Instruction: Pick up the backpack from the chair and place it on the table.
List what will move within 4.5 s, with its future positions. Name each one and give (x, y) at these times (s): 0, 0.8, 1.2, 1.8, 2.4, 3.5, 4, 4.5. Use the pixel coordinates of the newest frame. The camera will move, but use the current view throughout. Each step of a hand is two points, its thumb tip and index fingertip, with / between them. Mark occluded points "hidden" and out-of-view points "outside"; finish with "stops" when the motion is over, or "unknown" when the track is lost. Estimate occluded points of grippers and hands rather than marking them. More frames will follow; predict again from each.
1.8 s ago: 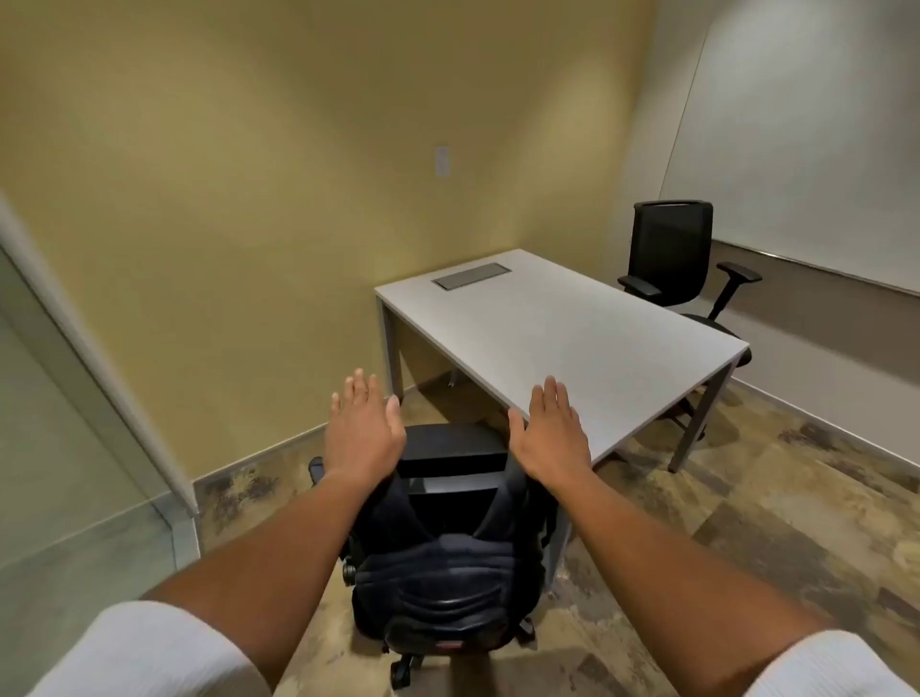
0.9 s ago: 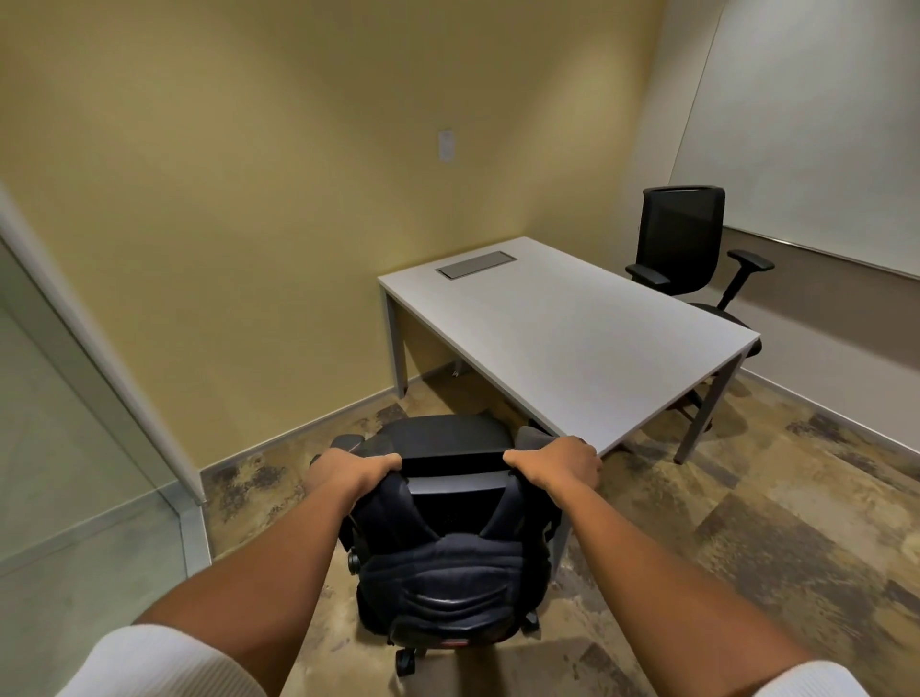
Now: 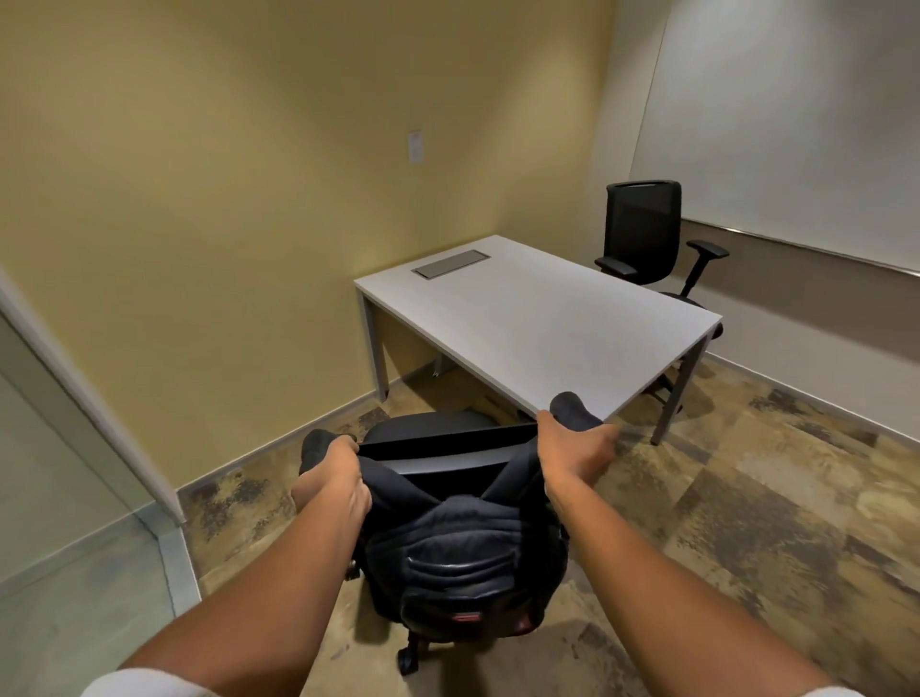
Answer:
black backpack with red logo: (463, 560) (510, 640) (473, 620) (283, 426) (169, 256) (248, 222) (259, 202) (313, 207)
left hand: (359, 443)/(345, 464) (286, 513)/(334, 520) (127, 491)/(183, 510) outside outside (166, 137)/(181, 153) (206, 138)/(207, 148) (272, 149)/(274, 156)
right hand: (541, 411)/(587, 428) (509, 307)/(537, 296) (457, 110)/(494, 126) (388, 82)/(409, 194) outside/(300, 96) (316, 132)/(308, 160) (315, 133)/(300, 142) (368, 153)/(355, 161)

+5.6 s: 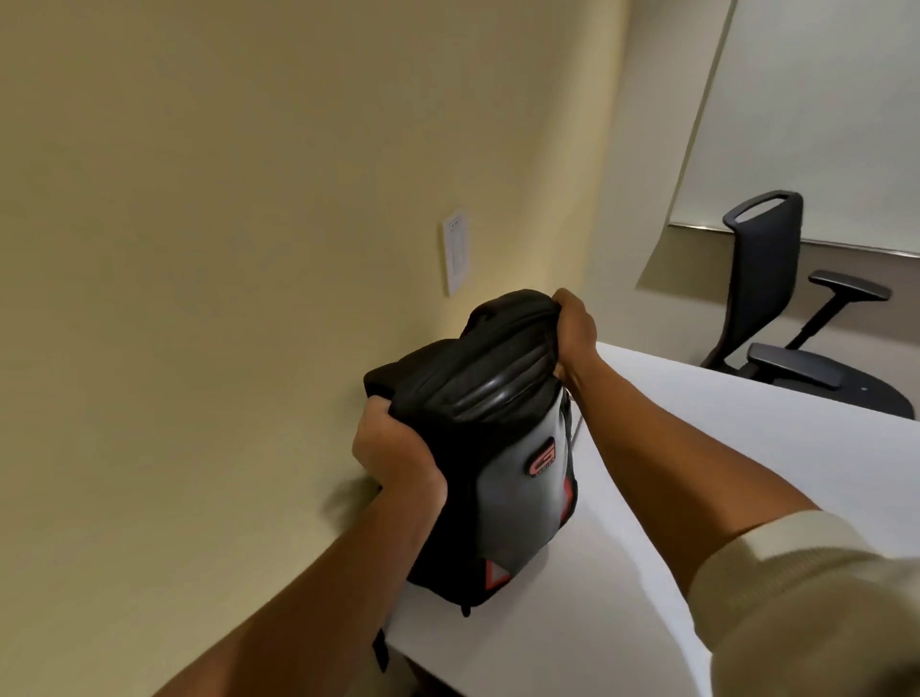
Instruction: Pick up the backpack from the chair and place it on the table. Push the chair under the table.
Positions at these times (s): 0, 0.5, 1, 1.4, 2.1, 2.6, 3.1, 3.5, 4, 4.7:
black backpack with red logo: (482, 453) (491, 431) (492, 431) (493, 442) (518, 468) stops
left hand: (390, 405)/(392, 418) (444, 389)/(458, 382) (439, 401)/(462, 405) (423, 436)/(453, 440) outside unknown
right hand: (547, 307)/(552, 320) (545, 303)/(545, 315) (568, 313)/(550, 334) (571, 417)/(576, 414) outside unknown

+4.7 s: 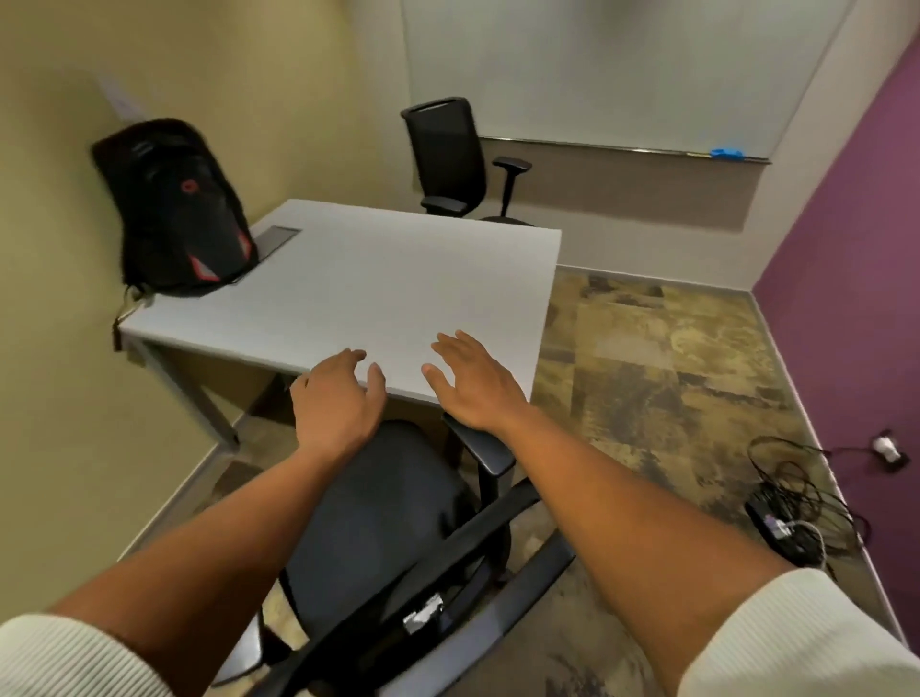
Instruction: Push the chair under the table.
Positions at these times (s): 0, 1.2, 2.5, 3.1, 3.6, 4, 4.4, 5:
black office chair: (402, 560) (404, 563) (328, 478) (316, 450) (305, 431) (302, 426) (294, 425) (295, 412)
left hand: (374, 364)/(362, 356) (350, 587)/(336, 573) (183, 414)/(186, 410) (178, 361)/(178, 355) (166, 328)/(172, 326) (157, 314)/(167, 312) (138, 300)/(157, 301) (137, 281)/(156, 284)
right hand: (429, 365)/(436, 341) (496, 496)/(524, 519) (321, 405)/(348, 418) (281, 364)/(309, 368) (260, 339)/(293, 336) (240, 334)/(276, 331) (221, 332)/(259, 328) (223, 318)/(260, 317)

